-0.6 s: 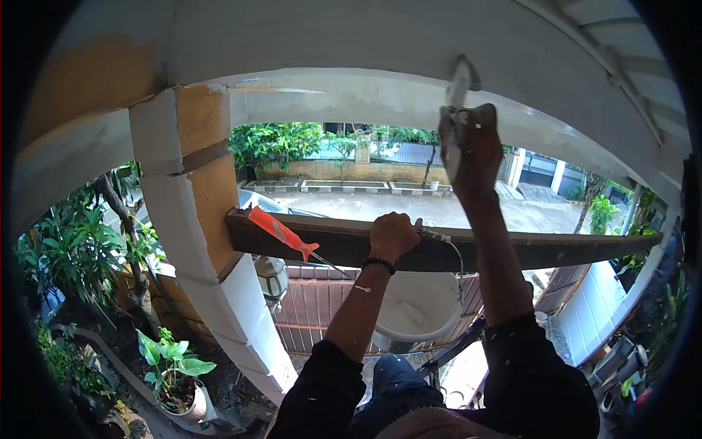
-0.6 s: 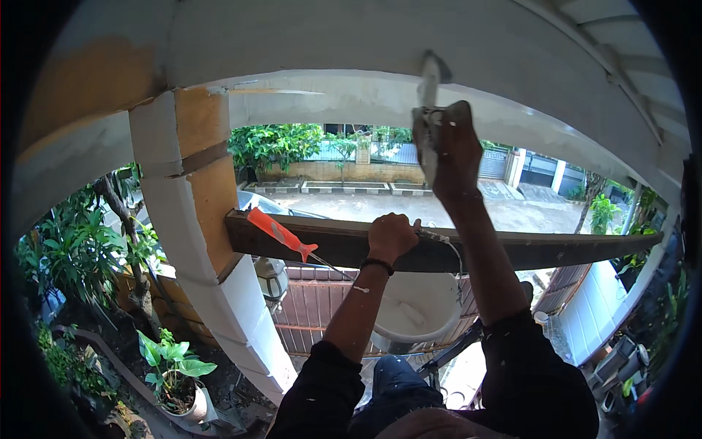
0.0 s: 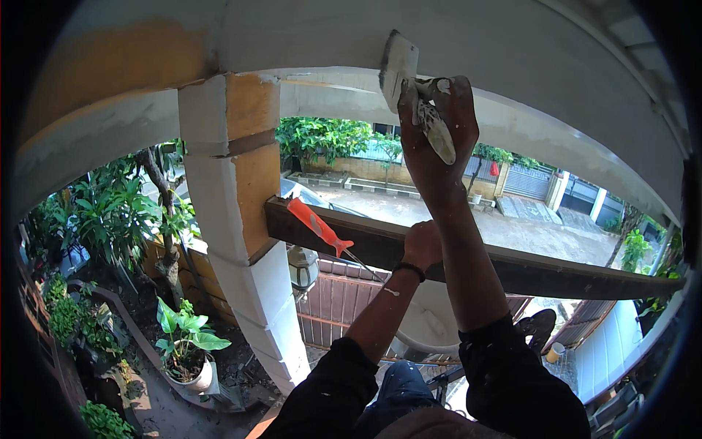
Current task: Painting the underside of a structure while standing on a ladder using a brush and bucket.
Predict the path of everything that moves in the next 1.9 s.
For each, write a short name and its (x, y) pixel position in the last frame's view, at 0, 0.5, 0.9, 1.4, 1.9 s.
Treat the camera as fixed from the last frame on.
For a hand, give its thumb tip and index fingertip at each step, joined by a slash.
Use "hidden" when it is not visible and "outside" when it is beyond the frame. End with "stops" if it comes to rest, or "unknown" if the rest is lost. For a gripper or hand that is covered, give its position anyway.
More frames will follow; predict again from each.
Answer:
paint-covered flat brush: (412, 93) (253, 65) (464, 43) (408, 10) outside
left hand: (442, 237)/(435, 237) (465, 235)/(451, 244) (458, 234)/(443, 238) (445, 236)/(441, 235) (454, 233)/(438, 240)
right hand: (400, 95)/(413, 84) (245, 74)/(254, 56) (453, 24)/(469, 30) (210, 9)/(220, 4) outside

